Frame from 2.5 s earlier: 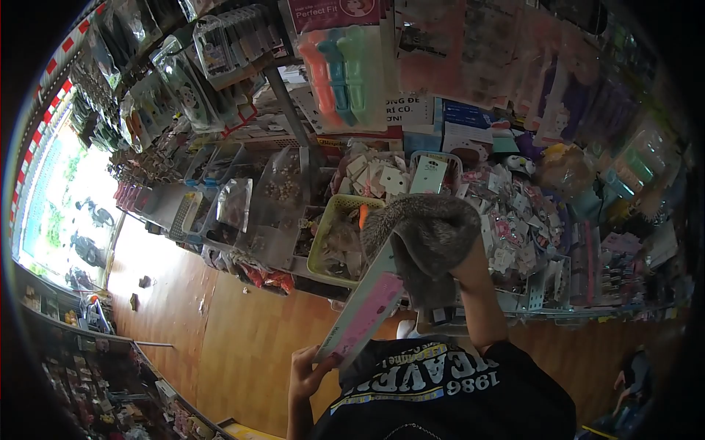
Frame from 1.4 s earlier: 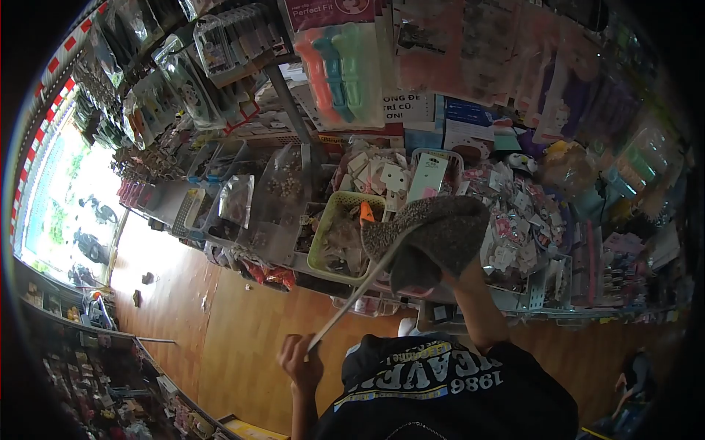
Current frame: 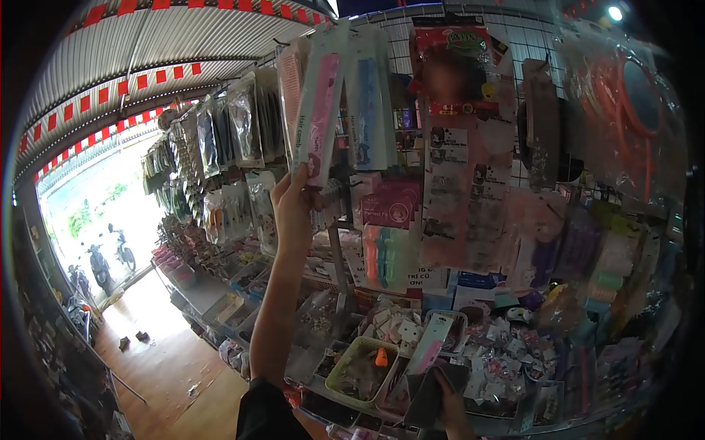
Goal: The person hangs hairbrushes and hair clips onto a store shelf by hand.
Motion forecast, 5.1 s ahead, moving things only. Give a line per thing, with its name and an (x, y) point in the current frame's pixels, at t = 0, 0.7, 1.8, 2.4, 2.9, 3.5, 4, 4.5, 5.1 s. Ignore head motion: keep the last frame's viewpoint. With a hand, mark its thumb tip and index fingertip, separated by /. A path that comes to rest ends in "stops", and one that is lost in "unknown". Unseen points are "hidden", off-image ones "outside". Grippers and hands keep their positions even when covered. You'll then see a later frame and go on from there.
grey cleaning cloth: (432, 394) (465, 395) (475, 383) (448, 400) (441, 390) (454, 378) (448, 369) (458, 379) (469, 397)
packaged pink comb: (321, 104) (370, 146) stops
packaged pink comb: (430, 346) (430, 346) (429, 348) (432, 357) (460, 356) (424, 398) (412, 397) (375, 275) (330, 113)
left hand: (304, 164)/(315, 171) (399, 322)/(391, 317) (423, 362)/(415, 357) (425, 374)/(417, 369) (413, 391)/(409, 378) (385, 430)/(381, 428) outside/(356, 439) (313, 359)/(318, 360) (303, 162)/(311, 165)
right hand: (440, 374)/(440, 366) (495, 375)/(482, 368) (474, 396)/(465, 380) (446, 394)/(445, 388) (446, 382)/(449, 373) (467, 354)/(472, 344) (459, 345)/(459, 339) (478, 361)/(457, 358) (495, 375)/(476, 389)

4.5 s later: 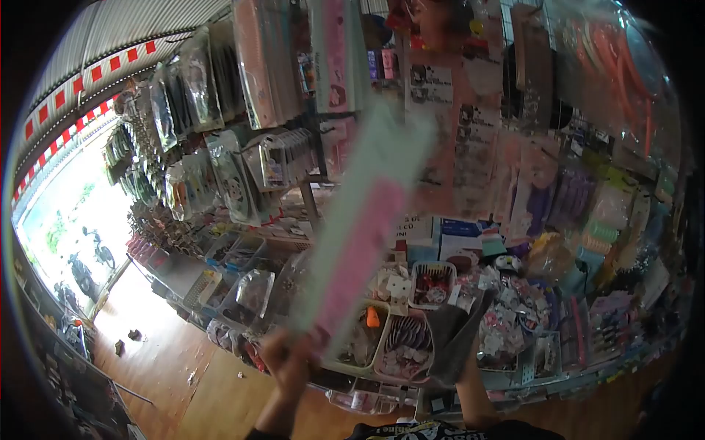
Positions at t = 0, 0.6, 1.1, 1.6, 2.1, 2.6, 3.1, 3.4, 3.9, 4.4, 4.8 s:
grey cleaning cloth: (457, 335) (472, 355) (452, 354) (455, 252) (434, 308) (479, 321) (486, 357) (497, 353) (506, 350) (505, 355) (493, 352)
packaged pink comb: (361, 231) (294, 37) (366, 54) (366, 54) (366, 54) hidden hidden hidden hidden hidden hidden
pack of pastel hair clips: (369, 195) (369, 195) (369, 195) (364, 191) (424, 319) (419, 338) (431, 336) stops
pack of pastel hair clips: hidden hidden hidden hidden (358, 178) (358, 178) (368, 176) (351, 236) (390, 333) stops
pack of pastel hair clips: hidden hidden hidden hidden hidden hidden hidden (397, 183) (392, 181) (371, 204) (351, 201)
left hand: (302, 336)/(309, 336) (263, 107)/(273, 109) (313, 145)/(305, 143) (382, 214)/(332, 192) (424, 353)/(405, 320) (416, 358)/(393, 335) (403, 195)/(354, 175) (387, 261)/(341, 245) (412, 223)/(354, 198) (387, 229)/(315, 204) (374, 237)/(280, 232)
right hand: (476, 315)/(454, 314) (496, 330)/(479, 346) (485, 340)/(460, 330) (472, 245)/(459, 233) (434, 305)/(432, 289) (496, 284)/(493, 286) (479, 346)/(485, 322) (496, 340)/(500, 321) (549, 323)/(513, 317) (541, 327)/(509, 323) (526, 325)/(497, 323)

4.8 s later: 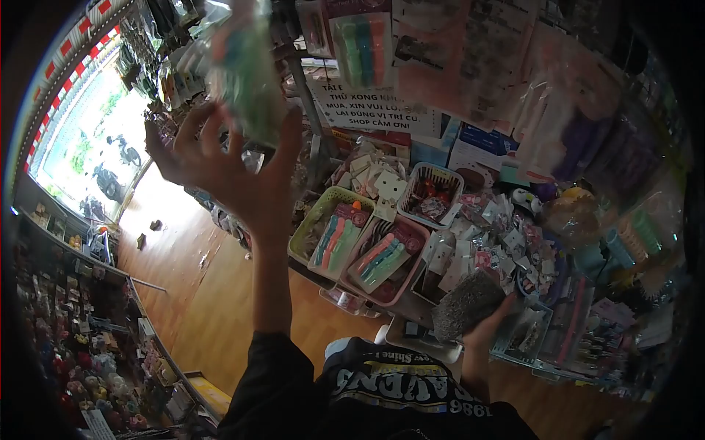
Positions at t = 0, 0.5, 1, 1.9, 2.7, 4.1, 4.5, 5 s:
grey cleaning cloth: (467, 306) (471, 308) (467, 323) (456, 316) (464, 325) (436, 294) (371, 292) (333, 317)
pack of pastel hair clips: (245, 71) (336, 205) (334, 205) stops
pack of pastel hair clips: (360, 44) (360, 44) (356, 25) (383, 232) (382, 242) stops
pack of pastel hair clips: hidden hidden hidden (377, 44) (378, 17) (369, 273) (346, 281) (288, 272)
left hand: (295, 118)/(160, 121) (347, 217)/(309, 171) (390, 31)/(297, 6) (404, 243)/(379, 189) (403, 36)/(346, 20) (367, 306)/(359, 239) (327, 316)/(340, 258) (275, 313)/(273, 253)
right hand: (516, 293)/(485, 271) (525, 291)/(495, 271) (520, 303)/(491, 283) (504, 294)/(473, 280) (512, 311)/(486, 294) (483, 272)/(444, 261) (369, 279)/(367, 270) (346, 302)/(337, 285)

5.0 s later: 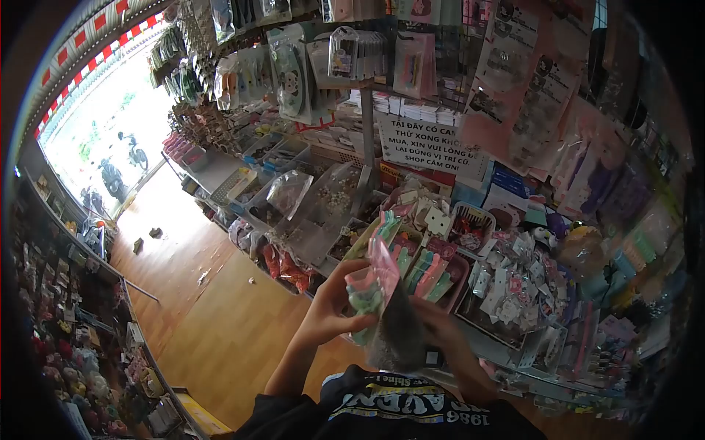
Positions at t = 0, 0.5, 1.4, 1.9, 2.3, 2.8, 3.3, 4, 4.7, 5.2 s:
grey cleaning cloth: (399, 333) (426, 361) (436, 353) (339, 336) (403, 321) (426, 313) (445, 324) (461, 308) (459, 284) (411, 319)
pack of pastel hair clips: (371, 286) (393, 330) (365, 362) (326, 313) (355, 308) (407, 289) (421, 301) (437, 300) (395, 294) (377, 275)
left hand: (375, 322)/(369, 265) (395, 356)/(382, 313) (365, 385)/(350, 352) (320, 327)/(305, 308) (355, 322)/(330, 287) (401, 299)/(385, 273) (404, 300)/(392, 280) (444, 320)/(427, 281) (383, 289)/(410, 271) (363, 273)/(404, 250)
right hand: (415, 318)/(402, 304) (405, 342)/(428, 321) (390, 357)/(397, 336) (322, 343)/(330, 316) (388, 321)/(392, 309) (408, 315)/(419, 292) (429, 325)/(432, 304) (451, 303)/(460, 288) (451, 290)/(463, 263) (403, 349)/(397, 323)

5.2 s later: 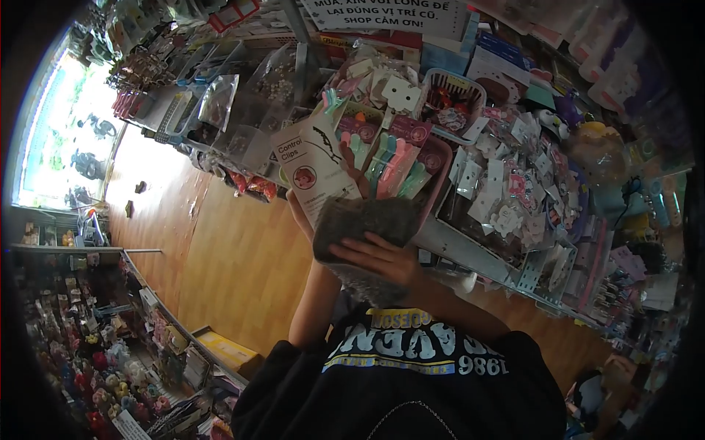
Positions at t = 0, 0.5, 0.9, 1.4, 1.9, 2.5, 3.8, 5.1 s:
grey cleaning cloth: (366, 240) (387, 249) (394, 242) (443, 198) (446, 241) (443, 240) (463, 231) (364, 209)
pack of pastel hair clips: (332, 107) (332, 107) (332, 107) (332, 107) (332, 107) (332, 107) (332, 107) (304, 234)
pack of pastel hair clips: (314, 181) (320, 189) (346, 170) outside hidden hidden hidden outside
left hand: (284, 189)/(339, 144) (290, 189)/(341, 147) (340, 178)/(336, 152) outside unknown
right hand: (360, 280)/(344, 248) (414, 252)/(390, 242) (369, 246)/(369, 206) (427, 222)/(445, 203) (450, 231)/(456, 221) (444, 236)/(452, 224) (476, 229)/(487, 212) (344, 211)/(335, 200)

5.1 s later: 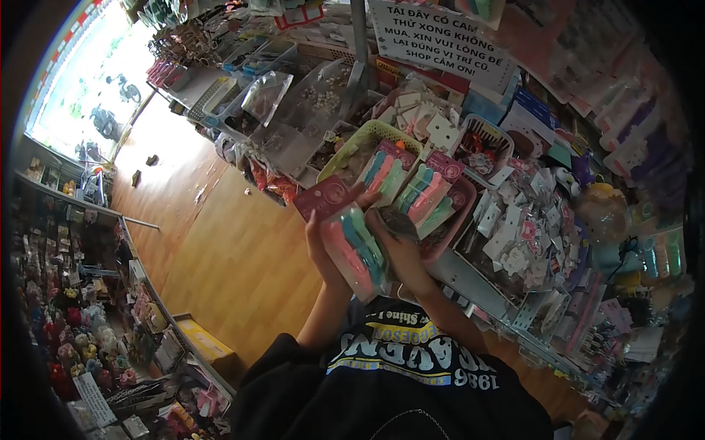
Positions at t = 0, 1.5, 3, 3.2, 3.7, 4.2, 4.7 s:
grey cleaning cloth: (397, 229) (401, 230) (451, 227) (446, 211) (443, 213) (446, 236) (471, 214)
pack of pastel hair clips: (347, 239) (358, 221) (399, 253) (399, 260) (403, 269) (395, 263) (426, 253)
left hand: (320, 213)/(356, 182) (344, 259)/(374, 209) (390, 254)/(398, 230) (365, 246)/(397, 240) (384, 264)/(403, 261) (373, 253)/(396, 246) (424, 225)/(418, 225)
right hand: (378, 227)/(370, 215) (390, 259)/(381, 219) (467, 224)/(459, 204) (445, 219)/(440, 197) (412, 226)/(410, 201) (429, 240)/(425, 212) (447, 206)/(446, 194)

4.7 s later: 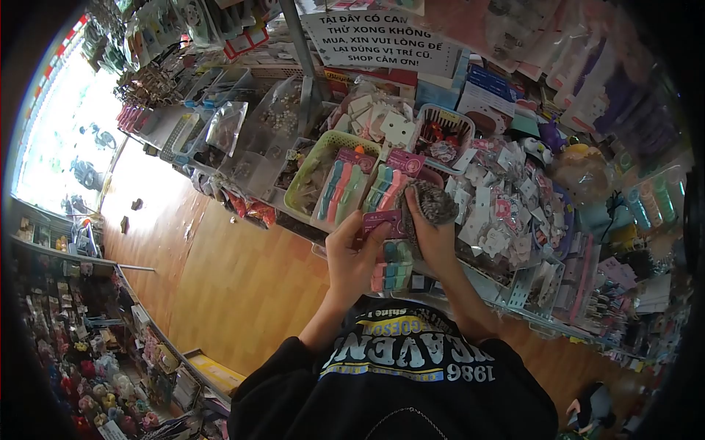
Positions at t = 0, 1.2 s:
grey cleaning cloth: (431, 206) (448, 233)
pack of pastel hair clips: (389, 253) (380, 182)
left hand: (384, 226)/(380, 226) (322, 147)/(331, 148)
right hand: (404, 202)/(402, 190) (421, 229)/(424, 207)

